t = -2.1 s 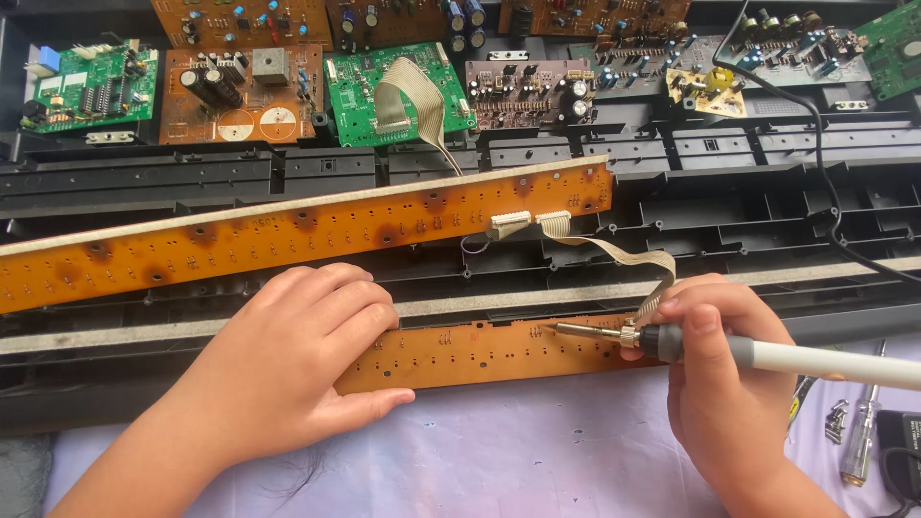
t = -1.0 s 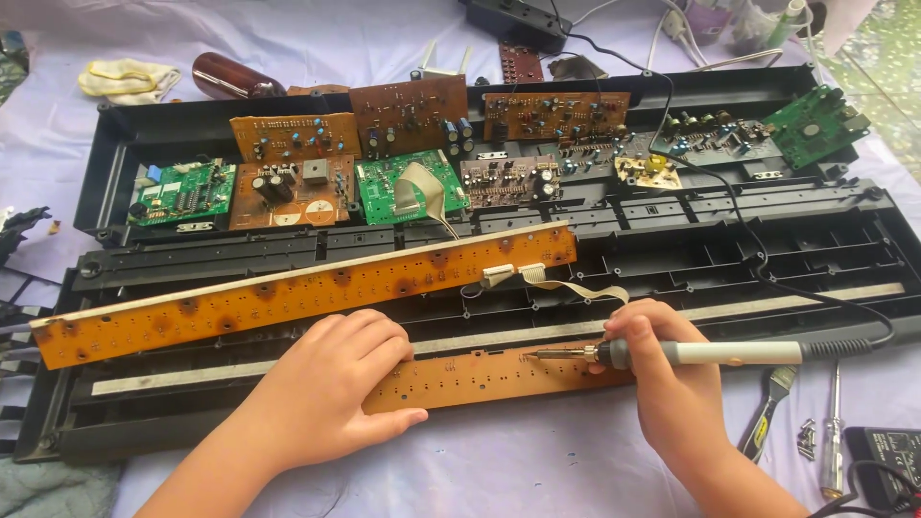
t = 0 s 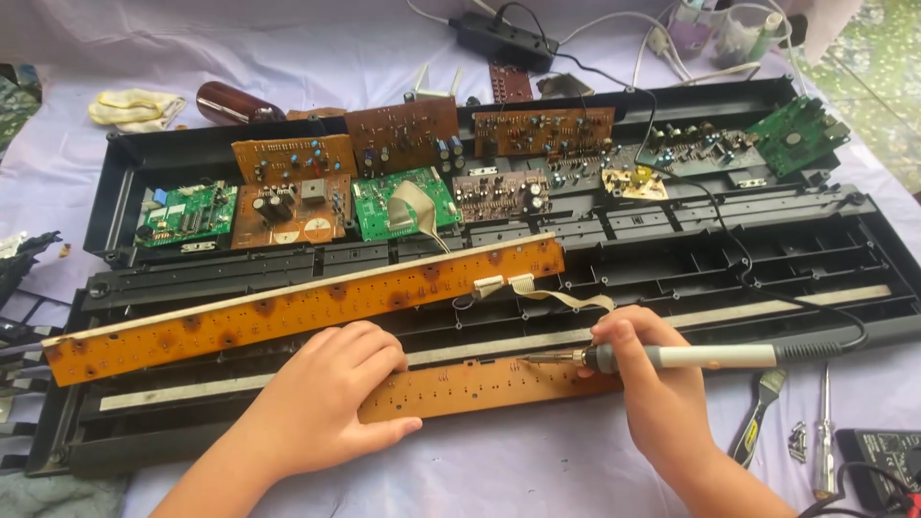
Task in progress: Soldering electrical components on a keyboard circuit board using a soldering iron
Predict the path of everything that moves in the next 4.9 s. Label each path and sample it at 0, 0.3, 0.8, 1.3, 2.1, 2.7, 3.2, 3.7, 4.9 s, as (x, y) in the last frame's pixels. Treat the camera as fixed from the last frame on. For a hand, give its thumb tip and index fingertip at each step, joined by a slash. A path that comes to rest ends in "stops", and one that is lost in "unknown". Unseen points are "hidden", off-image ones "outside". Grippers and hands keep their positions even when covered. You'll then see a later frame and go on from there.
white and grey soldering iron: (668, 355) (667, 356) (665, 359) (670, 357) (675, 365) (678, 375) stops
left hand: (417, 427)/(397, 375) (417, 427)/(396, 378) (418, 428)/(397, 377) (415, 426)/(399, 379) (417, 426)/(397, 376) (417, 429)/(395, 376) (414, 431)/(390, 375) (415, 434)/(386, 376) (382, 365)/(346, 390)
right hand: (615, 320)/(597, 341) (621, 320)/(597, 341) (616, 324)/(594, 345) (620, 319)/(597, 343) (631, 328)/(605, 350) (627, 335)/(610, 359) (630, 341)/(617, 364) (631, 338)/(617, 359) (620, 348)/(622, 359)

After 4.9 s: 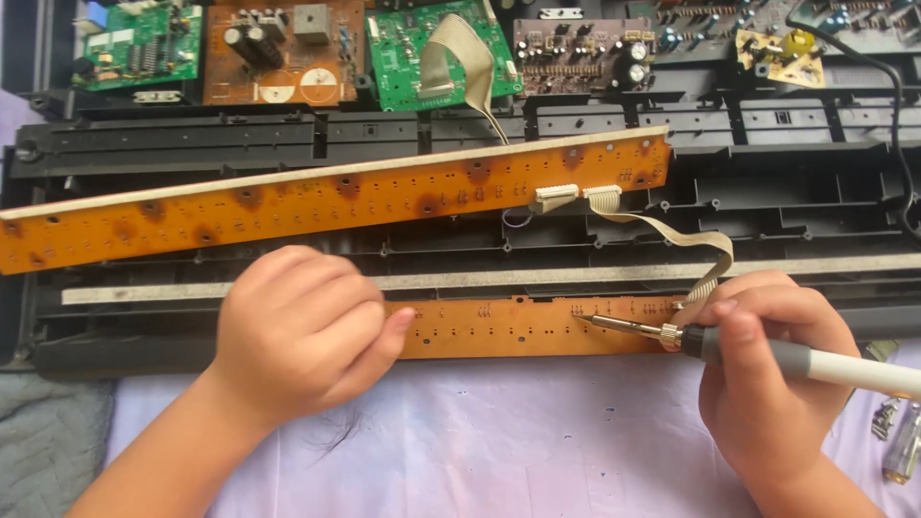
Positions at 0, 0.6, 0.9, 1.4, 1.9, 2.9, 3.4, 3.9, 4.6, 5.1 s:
white and grey soldering iron: (815, 364) (768, 426) (704, 350) (662, 244) (681, 247) (626, 278) (619, 288) (608, 293) (549, 321) (559, 313)
left hand: (406, 308)/(358, 331) (409, 287)/(360, 317) (398, 285)/(357, 314) (404, 299)/(363, 315) (400, 295)/(371, 309) (398, 295)/(369, 309) (398, 295)/(369, 308) (348, 300)/(399, 271) (338, 301)/(396, 276) (342, 297)/(394, 278)
right hand: (731, 310)/(728, 323) (734, 450)/(663, 395) (658, 369)/(601, 342) (586, 219)/(575, 257) (617, 218)/(597, 257) (540, 260)/(537, 285) (539, 290)/(534, 288) (515, 291)/(520, 290) (475, 365)/(466, 314) (481, 339)/(481, 303)

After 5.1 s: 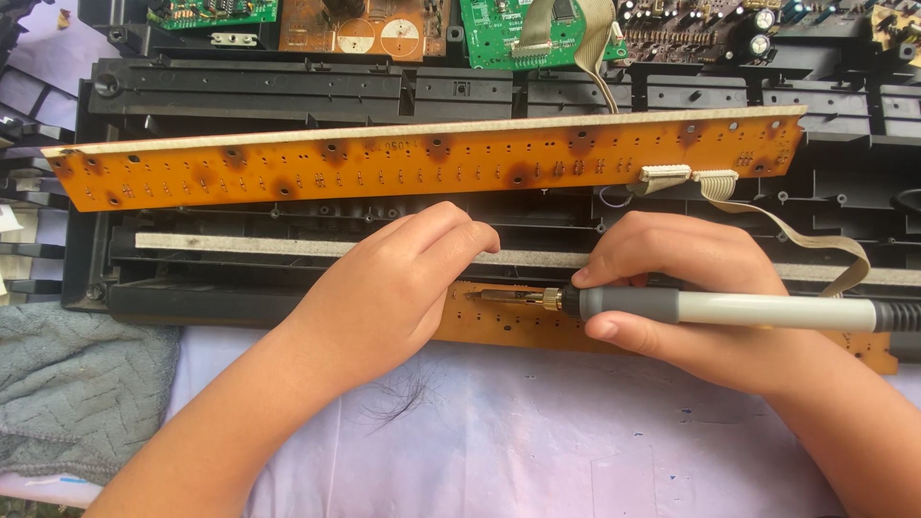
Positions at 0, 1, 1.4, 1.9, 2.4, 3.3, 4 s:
white and grey soldering iron: (688, 307) (736, 311) (649, 274) (642, 273) (651, 276) (647, 287) (709, 308)
left hand: (428, 266)/(485, 251) (382, 236)/(432, 222) (384, 247)/(435, 218) (388, 246)/(439, 220) (389, 240)/(442, 219) (391, 245)/(444, 222) (383, 248)/(437, 230)
right hand: (592, 326)/(586, 288) (634, 286)/(631, 275) (558, 263)/(552, 254) (552, 271)/(551, 262) (561, 260)/(558, 274) (554, 275)/(552, 274) (620, 268)/(614, 290)

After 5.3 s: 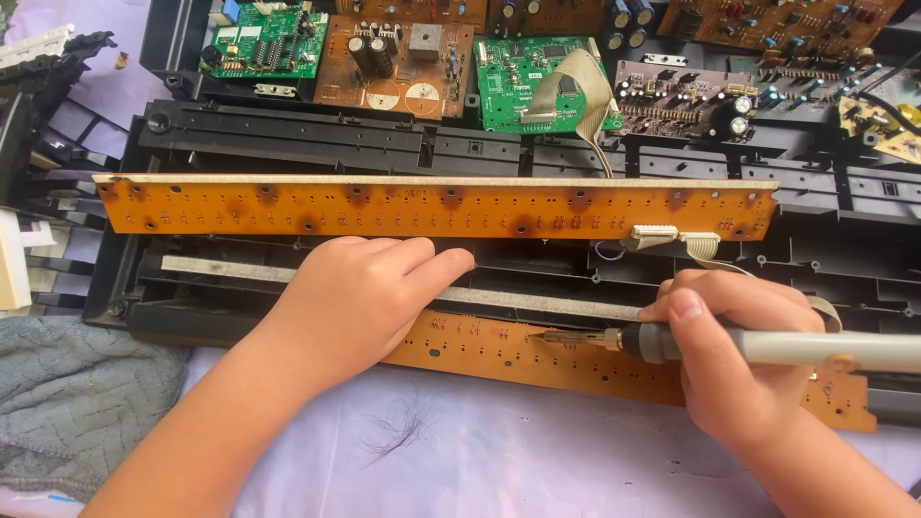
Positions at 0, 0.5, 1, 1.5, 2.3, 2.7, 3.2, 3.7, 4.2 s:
white and grey soldering iron: (751, 347) (808, 308) (804, 317) (792, 319) (788, 324) (810, 311) (820, 330) outside outside
left hand: (405, 281)/(455, 262) (412, 279)/(458, 260) (409, 279)/(457, 261) (407, 282)/(460, 259) (408, 279)/(455, 260) (421, 275)/(454, 258) (407, 278)/(456, 262) (451, 287)/(455, 267) (475, 384)/(470, 309)
right hand: (682, 295)/(654, 323) (757, 263)/(714, 297) (751, 269)/(710, 309) (728, 267)/(684, 309) (730, 275)/(686, 321) (749, 248)/(709, 307) (764, 277)/(727, 324) (876, 253)/(832, 304) (879, 233)/(840, 294)

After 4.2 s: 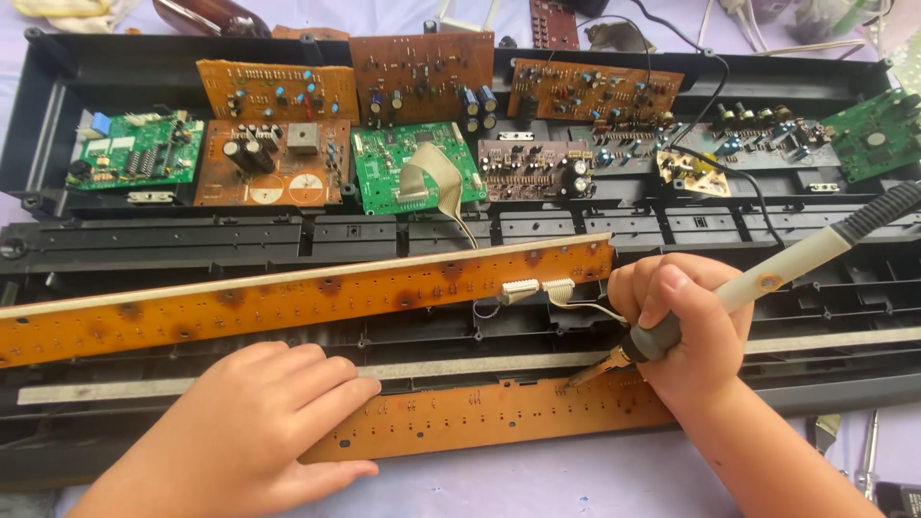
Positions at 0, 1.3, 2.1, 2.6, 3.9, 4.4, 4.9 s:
white and grey soldering iron: (724, 299) (719, 287) (713, 288) (713, 287) (724, 280) stops
right hand: (667, 277)/(660, 327) (650, 274)/(656, 321) (654, 273)/(654, 321) (660, 266)/(659, 320) (665, 260)/(672, 314) stops

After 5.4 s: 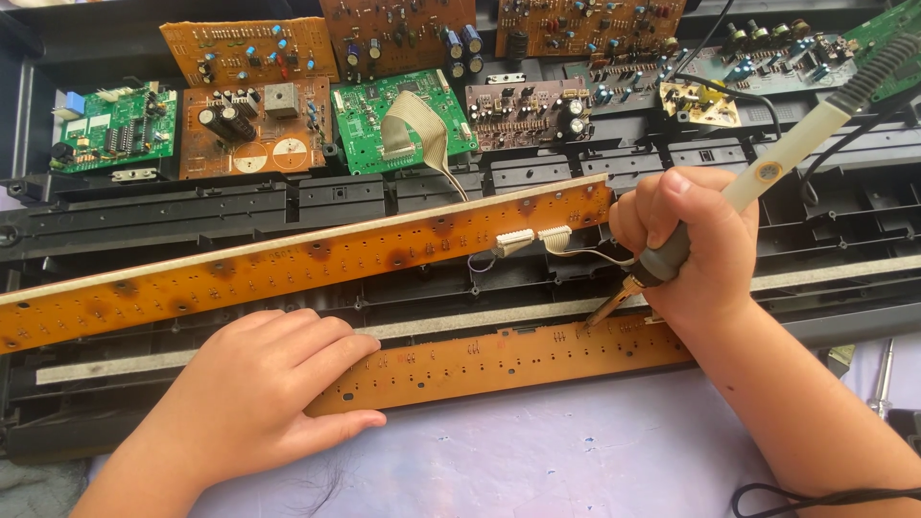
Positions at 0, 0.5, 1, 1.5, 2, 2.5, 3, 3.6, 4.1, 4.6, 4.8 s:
white and grey soldering iron: (727, 203) (726, 203) (731, 202) (733, 192) (721, 189) (743, 167) (732, 173) (733, 170) (737, 165) stops
right hand: (667, 187)/(674, 245) (665, 188)/(672, 246) (671, 188)/(675, 245) (676, 175)/(676, 238) (666, 176)/(663, 238) (693, 157)/(687, 220) (676, 162)/(679, 227) (675, 167)/(685, 224) (679, 162)/(687, 222) stops

